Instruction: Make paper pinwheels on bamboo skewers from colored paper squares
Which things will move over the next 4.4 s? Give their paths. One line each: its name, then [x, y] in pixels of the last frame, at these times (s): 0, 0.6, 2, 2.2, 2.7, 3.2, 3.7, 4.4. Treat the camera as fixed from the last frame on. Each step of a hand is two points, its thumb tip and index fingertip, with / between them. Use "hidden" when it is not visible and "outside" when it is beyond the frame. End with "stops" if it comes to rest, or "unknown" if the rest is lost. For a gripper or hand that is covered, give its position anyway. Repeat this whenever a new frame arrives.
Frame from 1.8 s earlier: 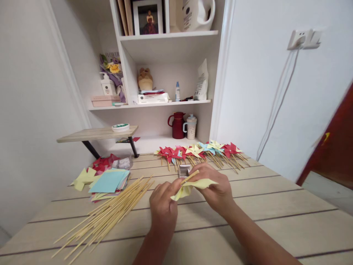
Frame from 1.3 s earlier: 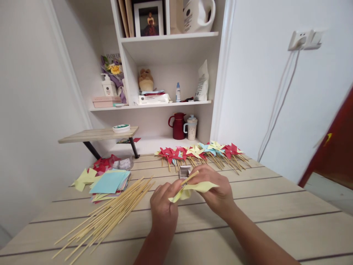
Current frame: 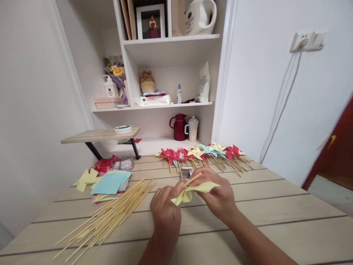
left hand: [177, 191]/[184, 182] [176, 191]/[184, 182] [174, 191]/[182, 191] stops
right hand: [194, 185]/[190, 188] [194, 184]/[191, 187] [193, 184]/[189, 190] [192, 185]/[189, 189] [192, 186]/[196, 189] [191, 188]/[190, 180] [191, 189]/[193, 189] [195, 190]/[194, 184]

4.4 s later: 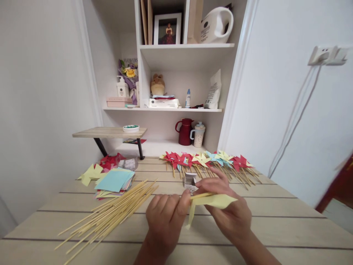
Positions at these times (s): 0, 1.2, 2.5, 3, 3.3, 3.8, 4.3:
yellow paper pinwheel on skewer: [205, 201] [202, 193] [166, 175] [172, 168] [173, 167] [171, 169] [179, 162]
left hand: [185, 201]/[189, 193] [184, 196]/[189, 191] [172, 183]/[171, 183] [170, 180]/[160, 174] [173, 179]/[167, 179] [161, 177]/[162, 186] [159, 176]/[167, 180]
right hand: [202, 197]/[203, 190] [202, 190]/[199, 182] [167, 208]/[169, 213] [172, 198]/[172, 202] [173, 197]/[172, 201] [172, 199]/[170, 202] [178, 190]/[182, 197]

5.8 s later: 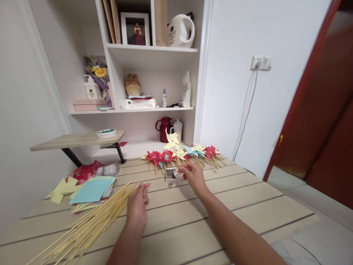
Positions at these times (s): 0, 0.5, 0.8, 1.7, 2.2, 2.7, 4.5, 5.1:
yellow paper pinwheel on skewer: [173, 143] [190, 143] [179, 150] [192, 144] [211, 143] [217, 144] [181, 148] [150, 154]
left hand: [146, 180]/[150, 185] [148, 180]/[151, 184] [150, 180]/[152, 185] [154, 181]/[156, 187] [166, 189]/[166, 199] [168, 196]/[169, 204] [168, 200]/[171, 204] [168, 199]/[171, 202]
right hand: [178, 166]/[181, 170] [195, 163]/[194, 165] [189, 166]/[187, 168] [196, 160]/[194, 163] [219, 160]/[218, 163] [225, 160]/[225, 162] [191, 160]/[190, 161] [162, 162]/[160, 162]

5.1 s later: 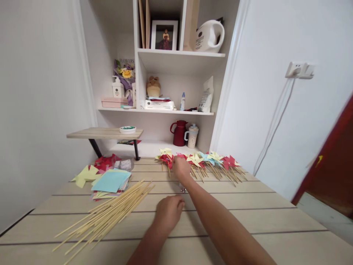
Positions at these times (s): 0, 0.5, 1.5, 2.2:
yellow paper pinwheel on skewer: [165, 154] [150, 164] stops
right hand: [177, 164]/[174, 164] [169, 168]/[166, 168] [184, 174]/[181, 165] [190, 182]/[186, 178]

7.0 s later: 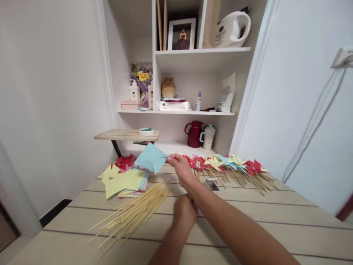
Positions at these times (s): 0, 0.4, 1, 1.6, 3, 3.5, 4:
light blue paper square: [151, 158] [204, 168] [195, 187] [194, 180] [210, 180] [210, 181] [207, 181]
right hand: [167, 158]/[168, 160] [220, 172]/[220, 175] [220, 185]/[215, 189] [230, 178]/[216, 169] [222, 179]/[224, 188] [220, 180]/[220, 186] [219, 183]/[218, 170]

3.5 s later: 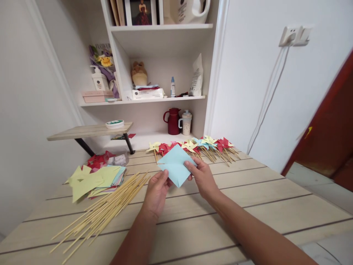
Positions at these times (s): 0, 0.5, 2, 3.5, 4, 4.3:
light blue paper square: [176, 164] [173, 165] [175, 164] [166, 172] [168, 172] [169, 170]
left hand: [168, 170]/[173, 172] [166, 170]/[169, 172] [161, 167]/[168, 161] [163, 169]/[166, 168] [152, 165]/[162, 166] [157, 166]/[166, 167]
right hand: [185, 161]/[186, 167] [183, 164]/[185, 152] [183, 165]/[185, 150] [180, 181]/[168, 177] [175, 183]/[172, 183] [175, 182]/[171, 183]

